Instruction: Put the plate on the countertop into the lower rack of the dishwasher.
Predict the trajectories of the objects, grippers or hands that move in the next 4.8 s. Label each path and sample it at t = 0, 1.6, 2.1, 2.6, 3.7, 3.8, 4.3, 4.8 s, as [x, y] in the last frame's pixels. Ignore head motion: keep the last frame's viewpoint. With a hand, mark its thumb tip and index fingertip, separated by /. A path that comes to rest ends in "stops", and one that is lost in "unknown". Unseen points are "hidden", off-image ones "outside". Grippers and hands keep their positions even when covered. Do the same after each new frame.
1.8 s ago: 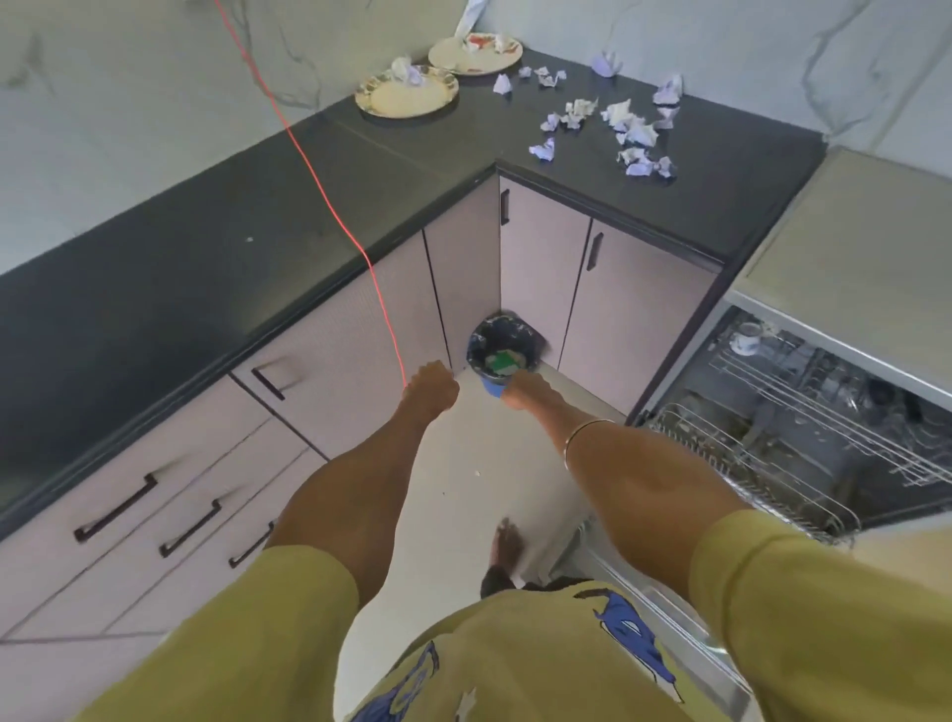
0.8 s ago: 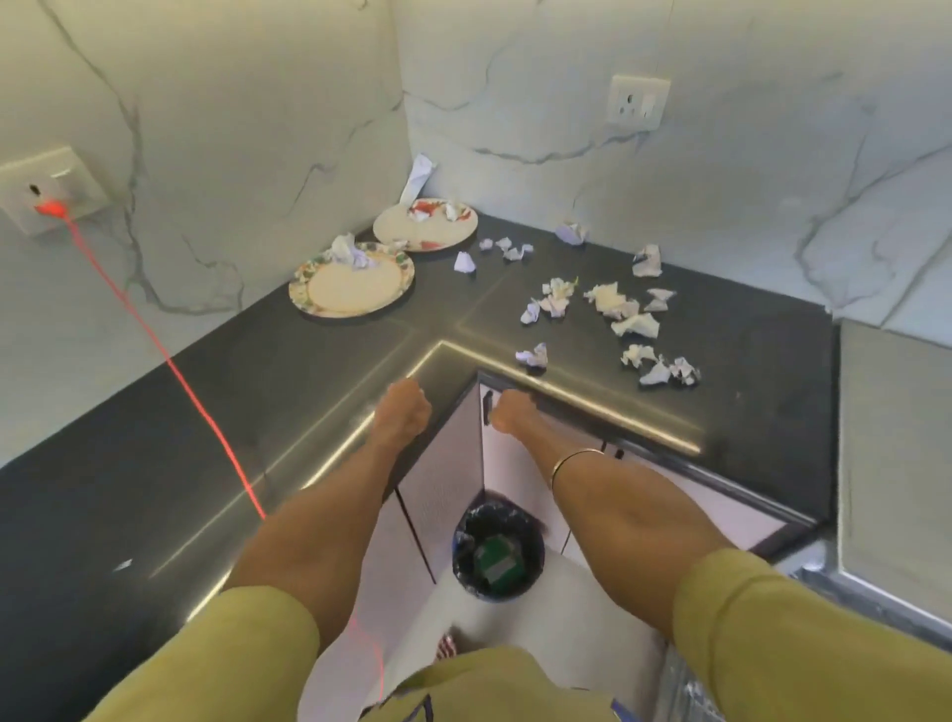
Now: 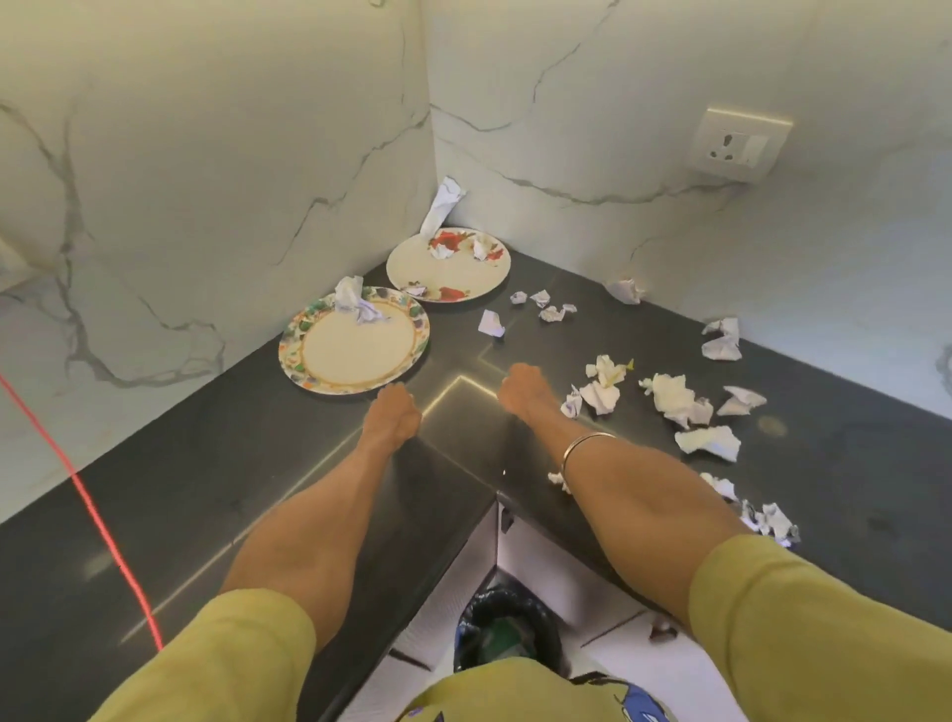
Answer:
plate with multicolored patterned rim: [354, 341] hidden [349, 330] [368, 281] [495, 280] [512, 280] [629, 382] [798, 520]
white plate with red flowers: [448, 265] hidden [474, 253] [474, 240] [660, 307] [690, 322] [823, 468] outside

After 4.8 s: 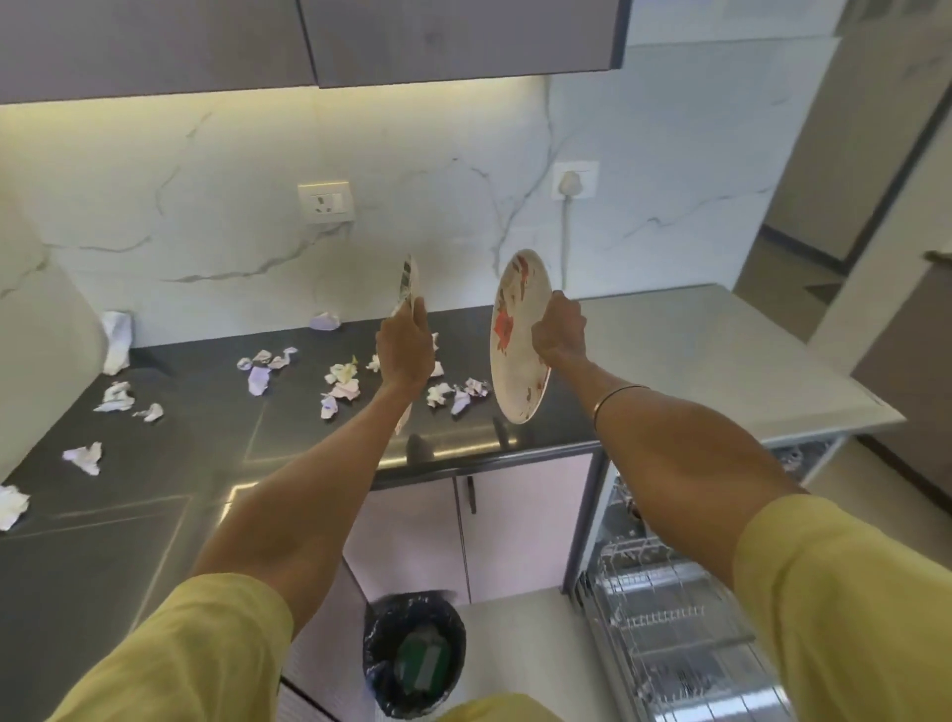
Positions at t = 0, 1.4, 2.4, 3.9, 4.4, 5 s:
plate with multicolored patterned rim: [408, 320] [863, 612] [905, 614] [823, 632] [808, 637] [792, 650]
white plate with red flowers: [519, 336] outside outside [878, 642] [839, 645] [806, 628]
left hand: [413, 295]/[418, 321] [947, 560]/[904, 587] [951, 546]/[938, 585] [839, 607]/[841, 634] [837, 643]/[837, 664] [836, 665]/[819, 665]
right hand: [539, 321]/[548, 305] outside outside [909, 617]/[905, 611] [864, 628]/[858, 611] [851, 655]/[847, 638]

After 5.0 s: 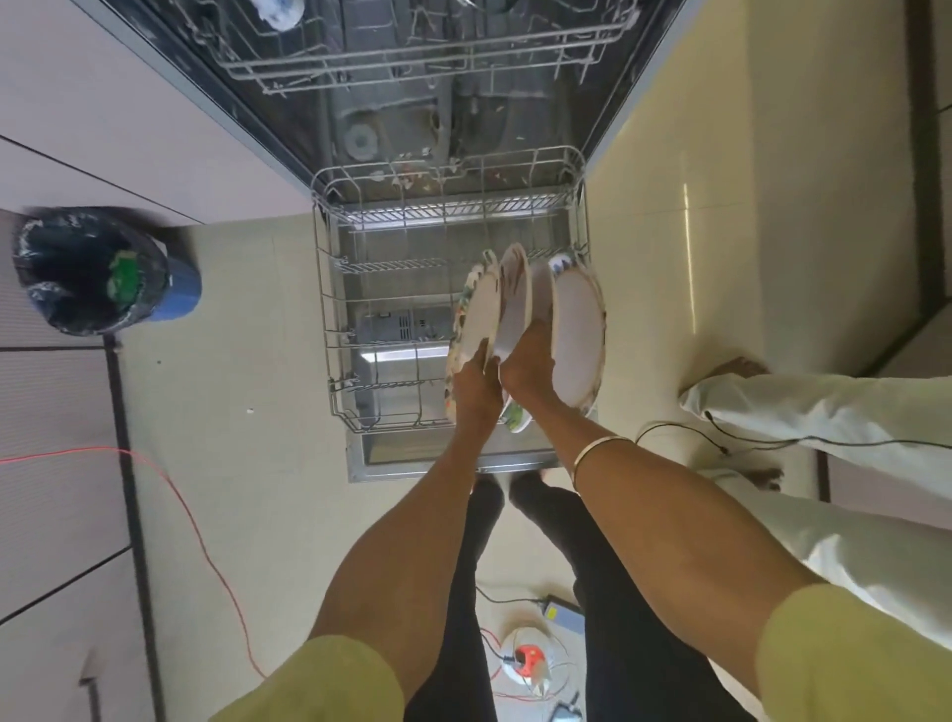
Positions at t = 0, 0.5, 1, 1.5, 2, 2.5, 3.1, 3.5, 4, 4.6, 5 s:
plate with multicolored patterned rim: [474, 330] [445, 188] stops
white plate with red flowers: [513, 308] [464, 190] stops
lower wire dishwasher rack: [449, 298] [449, 298] [449, 298] [449, 298] [449, 298] [444, 253] [437, 208] [436, 187] [434, 173] [429, 149] [427, 159]
left hand: [493, 359]/[487, 352] [484, 420]/[467, 393] [459, 455]/[459, 429] [440, 476]/[442, 444] [443, 421]/[444, 405] [433, 348]/[437, 337] [434, 269]/[424, 247] [427, 246]/[413, 219] [426, 216]/[410, 187] [434, 167]/[410, 131] [433, 170]/[413, 130]
right hand: [511, 354]/[532, 332] [504, 364]/[535, 335] [514, 431]/[527, 392] [512, 474]/[500, 454] [483, 433]/[475, 408] [473, 349]/[468, 329] [462, 274]/[471, 249] [461, 251]/[469, 220] [452, 220]/[461, 187] [442, 171]/[450, 131] [445, 175]/[449, 132]

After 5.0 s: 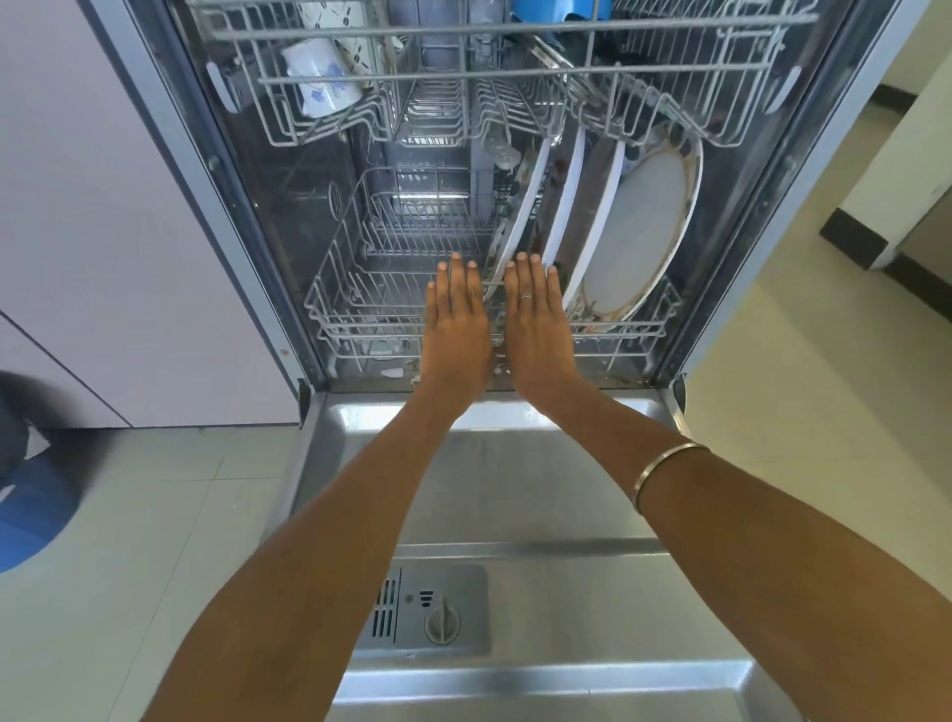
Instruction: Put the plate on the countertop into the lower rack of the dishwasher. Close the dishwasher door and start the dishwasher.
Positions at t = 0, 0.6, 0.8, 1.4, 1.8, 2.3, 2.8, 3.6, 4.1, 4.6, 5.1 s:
lower wire dishwasher rack: [485, 268] [487, 283] [489, 299] stops
dishwasher door: [513, 610] [513, 610] [513, 610] [513, 610] [513, 610] [513, 610] [508, 663] [510, 671] [540, 666] [613, 588] [610, 195]
left hand: [480, 333]/[462, 265] [473, 343]/[464, 272] [468, 417]/[456, 353] [484, 491]/[465, 451] [490, 630]/[473, 575] outside outside outside outside unknown
right hand: [499, 334]/[515, 259] [515, 364]/[528, 287] [529, 368]/[542, 311] [548, 472]/[568, 427] [554, 608]/[577, 550] outside outside outside outside unknown

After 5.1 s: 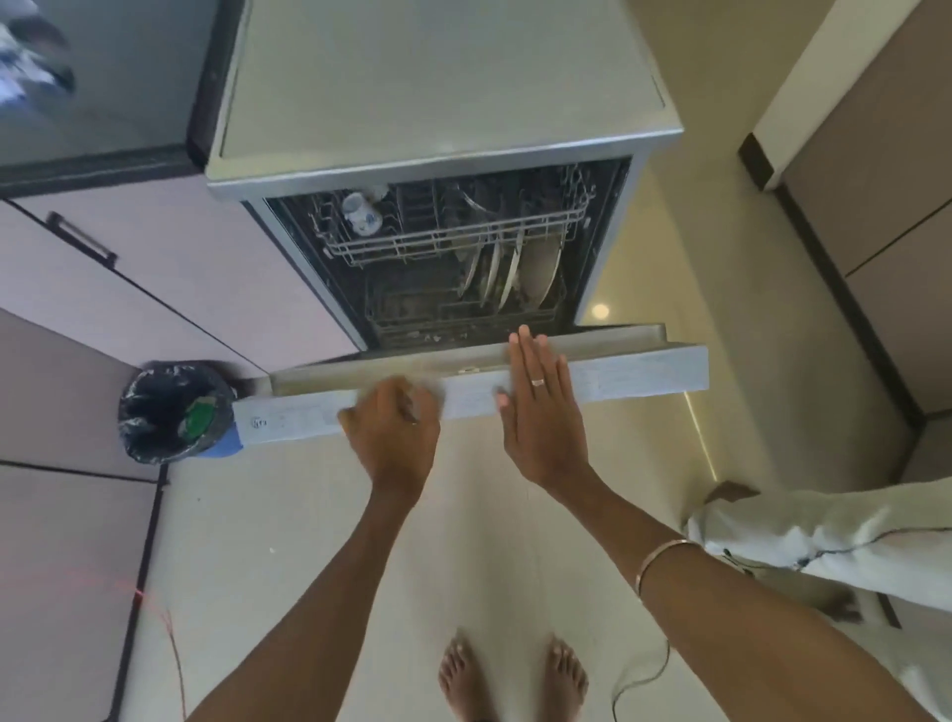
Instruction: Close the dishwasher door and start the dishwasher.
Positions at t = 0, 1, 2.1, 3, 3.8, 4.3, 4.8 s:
dishwasher door: [470, 380] [466, 301] [463, 275] stops
left hand: [417, 388]/[414, 403] [429, 227]/[396, 184] [427, 190]/[424, 152] [425, 158]/[418, 132] [412, 138]/[421, 134] [386, 62]/[393, 92] outside
right hand: [510, 390]/[524, 343] [489, 257]/[513, 205] [493, 171]/[488, 151] [484, 172]/[490, 125] [498, 154]/[492, 152] [467, 59]/[477, 75] outside

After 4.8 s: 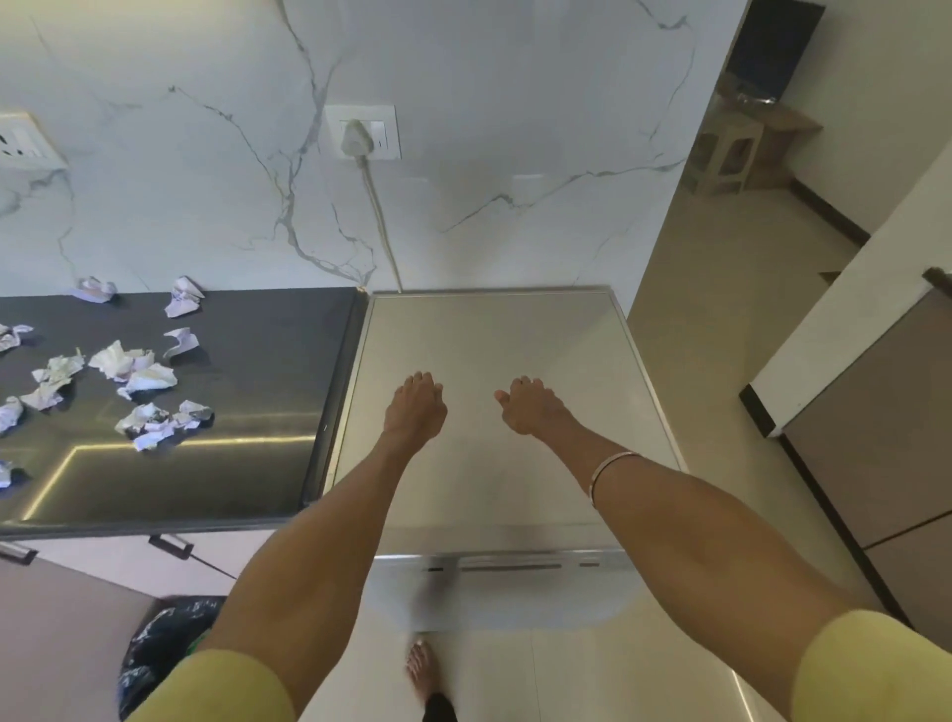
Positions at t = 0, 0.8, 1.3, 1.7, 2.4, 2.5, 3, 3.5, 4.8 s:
left hand: [432, 383]/[428, 383] [367, 205]/[362, 176] [384, 195]/[375, 142] [378, 209]/[374, 150] [373, 218]/[369, 205] [374, 230]/[369, 216] [380, 298]/[378, 283] [374, 412]/[373, 393] [335, 640]/[333, 560]
right hand: [503, 393]/[520, 388] [445, 233]/[452, 231] [429, 201]/[441, 184] [431, 200]/[445, 182] [429, 226]/[448, 208] [432, 235]/[452, 218] [444, 296]/[465, 274] [458, 400]/[483, 377] [445, 607]/[468, 560]

